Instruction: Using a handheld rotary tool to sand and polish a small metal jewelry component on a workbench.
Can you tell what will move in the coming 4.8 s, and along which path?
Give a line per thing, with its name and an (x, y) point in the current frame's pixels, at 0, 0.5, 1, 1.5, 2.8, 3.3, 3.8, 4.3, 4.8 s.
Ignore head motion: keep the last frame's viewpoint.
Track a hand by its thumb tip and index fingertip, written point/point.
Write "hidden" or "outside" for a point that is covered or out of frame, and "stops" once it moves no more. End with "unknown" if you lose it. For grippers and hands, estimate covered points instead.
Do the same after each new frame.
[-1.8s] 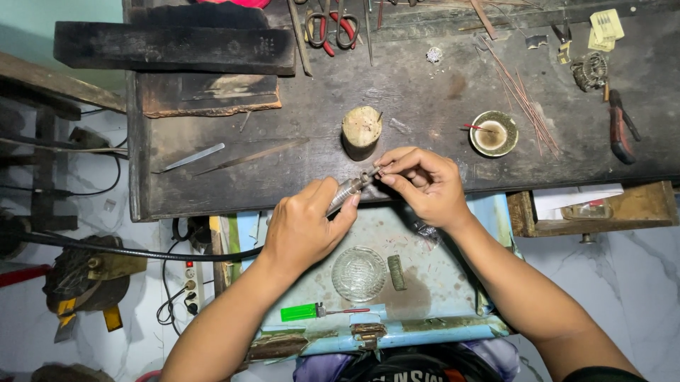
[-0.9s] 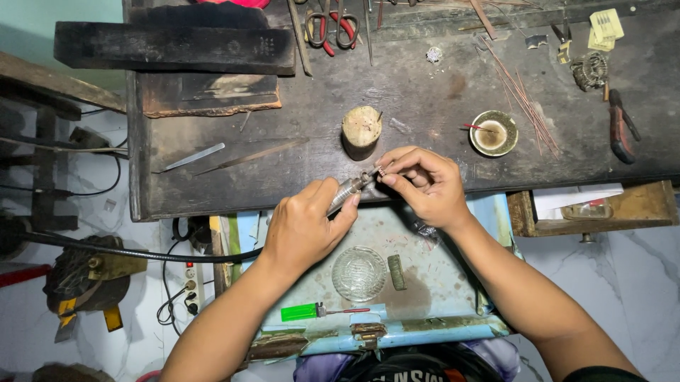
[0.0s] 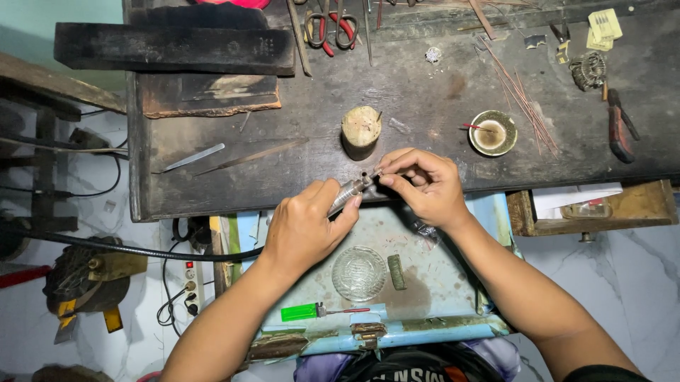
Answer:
right hand: (381, 175)/(387, 176) (382, 176)/(388, 175) (384, 177)/(389, 175) (383, 175)/(389, 174) (383, 177)/(387, 175) (382, 176)/(386, 174) (383, 177)/(387, 174) (383, 176)/(382, 160) (382, 176)/(381, 164)

